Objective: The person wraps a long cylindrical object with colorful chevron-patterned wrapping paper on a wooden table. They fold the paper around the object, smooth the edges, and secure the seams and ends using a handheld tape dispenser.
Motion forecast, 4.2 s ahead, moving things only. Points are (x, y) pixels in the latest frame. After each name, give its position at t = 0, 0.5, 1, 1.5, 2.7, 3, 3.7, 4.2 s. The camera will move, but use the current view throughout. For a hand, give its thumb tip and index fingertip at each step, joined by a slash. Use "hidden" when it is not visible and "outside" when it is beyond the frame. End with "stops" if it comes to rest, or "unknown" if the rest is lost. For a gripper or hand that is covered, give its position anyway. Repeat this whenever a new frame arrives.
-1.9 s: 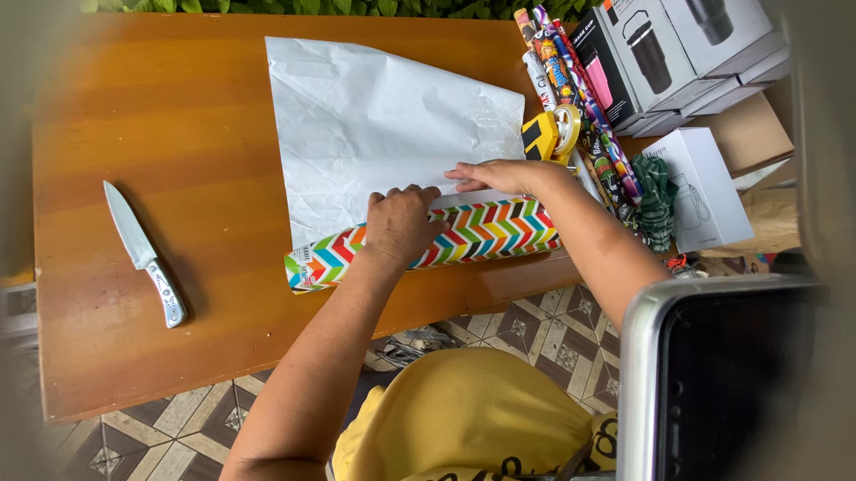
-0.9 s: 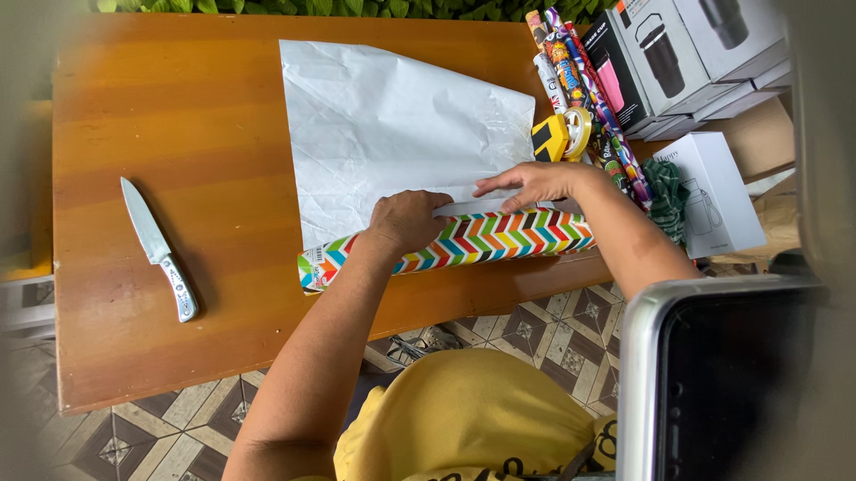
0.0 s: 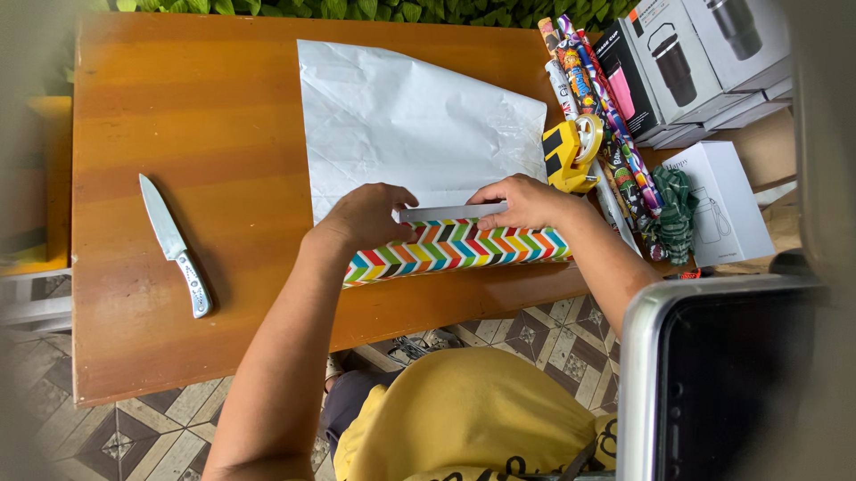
strip of clear tape: hidden hidden hidden (593, 174) (571, 198) (561, 207) (459, 211) (443, 218)
left hand: (412, 240)/(413, 206) (417, 240)/(409, 212) (409, 242)/(403, 220) (405, 243)/(395, 217) (407, 242)/(399, 218) (407, 241)/(398, 219) (402, 243)/(406, 231) (453, 230)/(440, 219)
right hand: (481, 230)/(470, 210) (483, 228)/(471, 207) (479, 232)/(470, 208) (601, 175)/(595, 178) (579, 192)/(577, 192) (574, 202)/(570, 201) (490, 213)/(473, 206) (470, 220)/(451, 216)

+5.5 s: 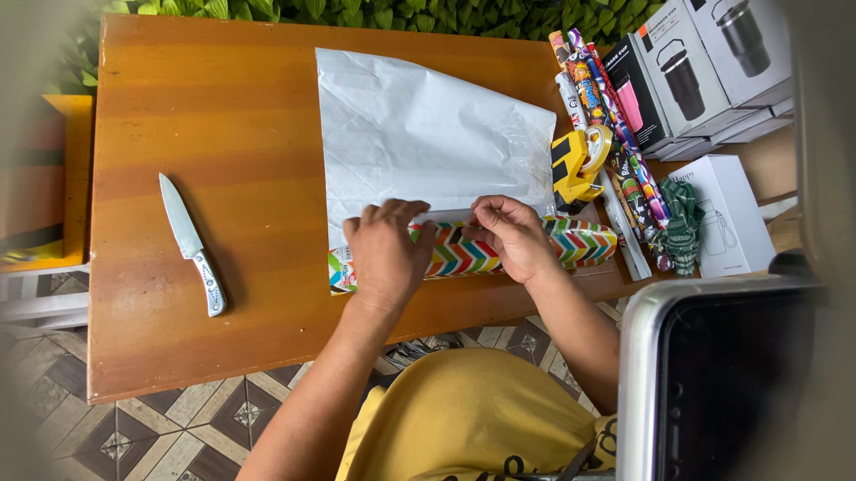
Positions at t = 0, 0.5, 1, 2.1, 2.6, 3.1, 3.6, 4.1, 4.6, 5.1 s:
chevron-patterned wrapping paper sheet: (449, 190) (450, 188) (448, 188) (449, 188) (449, 189) (450, 190) (435, 192) stops
long white gift box: (461, 216) (454, 217) (461, 216) (460, 214) (460, 215) (463, 216) (467, 211) (481, 214) (477, 214) (478, 222)
strip of clear tape: (471, 216) (447, 217) (431, 219) (429, 221) (421, 221) hidden hidden hidden hidden hidden
left hand: (431, 224)/(424, 208) (424, 247)/(415, 212) (420, 244)/(415, 214) (422, 247)/(418, 220) (426, 245)/(417, 219) (422, 247)/(412, 206) (448, 220)/(430, 207) (488, 230)/(469, 211) (484, 234)/(458, 218) (488, 223)/(467, 225)
right hand: (483, 213)/(478, 213) (450, 220)/(451, 220) (435, 224)/(435, 219) (431, 230)/(437, 202) (432, 232)/(427, 218) (435, 232)/(426, 216) (500, 176)/(480, 175) (548, 201)/(541, 193) (506, 183)/(493, 185) (506, 187)/(489, 183)

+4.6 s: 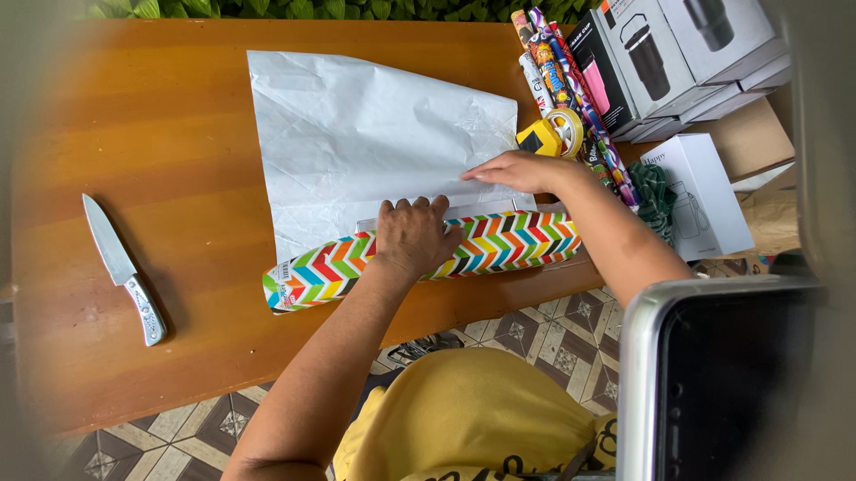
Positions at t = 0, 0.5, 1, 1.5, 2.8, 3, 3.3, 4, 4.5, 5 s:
left hand: (460, 232)/(433, 218) (462, 222)/(442, 224) (451, 214)/(435, 233) (444, 191)/(437, 208) (448, 187)/(453, 173) (462, 242)/(445, 207) (451, 239)/(443, 198) (413, 214)/(398, 224) (438, 220)/(421, 219) (435, 224)/(420, 221)
right hand: (480, 175)/(468, 177) (481, 178)/(464, 175) (483, 197)/(470, 197) (472, 188)/(464, 187) (479, 201)/(471, 176) (482, 200)/(466, 174) (466, 174)/(461, 170) (470, 197)/(459, 189) (478, 197)/(475, 186) (461, 211)/(450, 186)

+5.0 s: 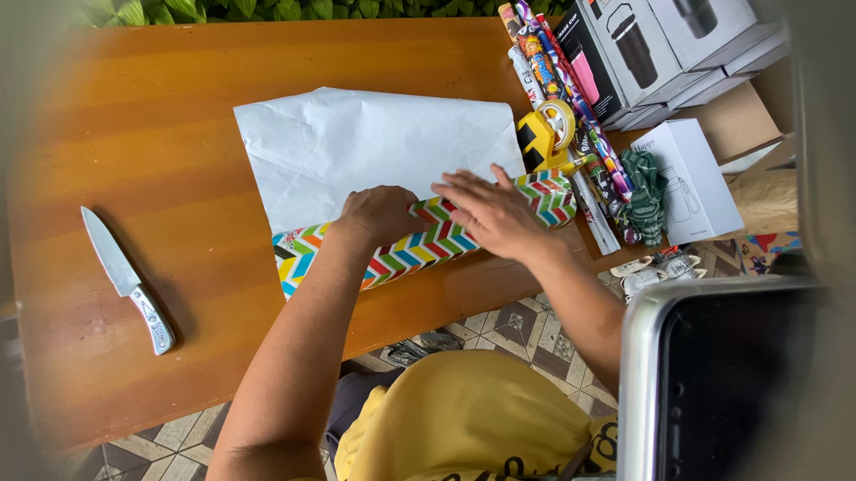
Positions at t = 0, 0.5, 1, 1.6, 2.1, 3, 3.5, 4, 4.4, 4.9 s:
chevron-patterned wrapping paper sheet: (401, 194) (404, 197) (406, 202) (400, 196) (402, 207) (408, 223) (408, 226) (397, 226) (390, 229) (405, 217)
left hand: (429, 227)/(414, 224) (424, 233)/(410, 214) (414, 209)/(400, 201) (397, 186)/(387, 190) (413, 216)/(375, 200) (410, 237)/(374, 209) (412, 237)/(379, 212) (393, 215)/(369, 201) (408, 225)/(396, 188) (436, 238)/(424, 202)
right hand: (455, 213)/(443, 187) (469, 276)/(464, 202) (468, 246)/(457, 186) (457, 211)/(438, 184) (471, 179)/(468, 194) (464, 155)/(460, 143) (497, 150)/(508, 141) (451, 252)/(449, 230) (450, 255)/(439, 214) (486, 240)/(483, 197)

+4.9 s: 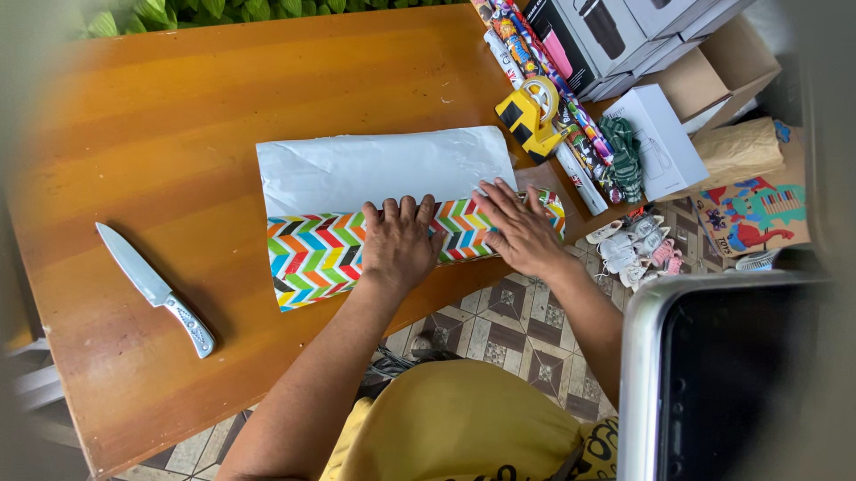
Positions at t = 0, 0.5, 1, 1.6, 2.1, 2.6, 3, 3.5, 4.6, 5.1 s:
chevron-patterned wrapping paper sheet: (405, 216) (395, 210) (412, 205) (415, 205) (414, 196) (415, 188) (413, 193) (411, 195) (404, 205) (397, 209)
left hand: (439, 234)/(424, 201) (409, 224)/(393, 185) (375, 200)/(364, 203) (323, 248)/(321, 205) (296, 207)/(300, 194) (371, 245)/(403, 210) (388, 247)/(423, 206) (446, 184)/(420, 183) (415, 189)/(395, 192) (401, 189)/(387, 184)
right hand: (486, 233)/(479, 192) (427, 226)/(419, 190) (444, 218)/(436, 184) (457, 209)/(444, 176) (454, 209)/(445, 176) (449, 207)/(441, 173) (447, 207)/(439, 173) (445, 213)/(441, 180) (454, 242)/(428, 181) (450, 221)/(429, 194)

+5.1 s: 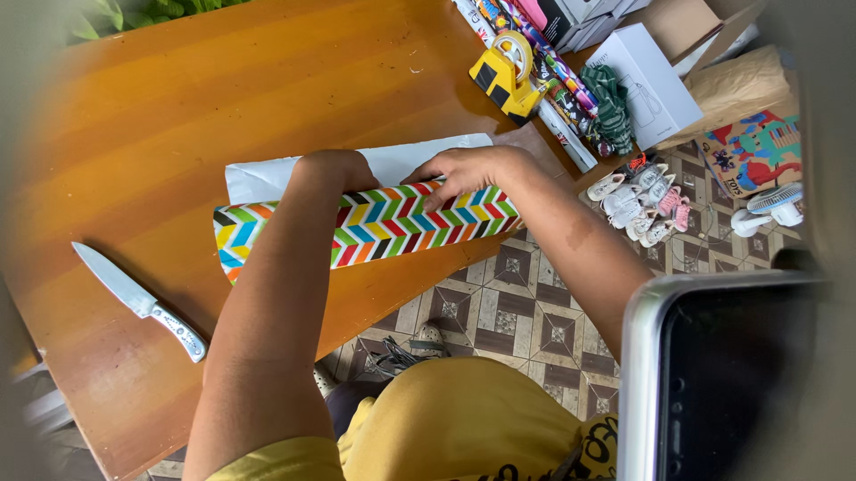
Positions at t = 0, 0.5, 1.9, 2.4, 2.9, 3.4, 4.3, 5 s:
chevron-patterned wrapping paper sheet: (377, 210) (378, 217) (384, 218) (392, 216) (376, 194) (378, 199) (353, 206) (349, 213)
left hand: (379, 188)/(366, 185) (371, 183)/(358, 176) (361, 184)/(361, 187) (372, 254)/(384, 174) (355, 232)/(373, 192) (356, 223)/(346, 214) (403, 206)/(397, 164) (401, 210)/(406, 181)
right hand: (430, 216)/(409, 190) (425, 213)/(418, 190) (420, 208)/(419, 175) (427, 211)/(426, 175) (422, 211)/(416, 181) (426, 205)/(419, 191) (412, 201)/(395, 193) (431, 188)/(425, 184)

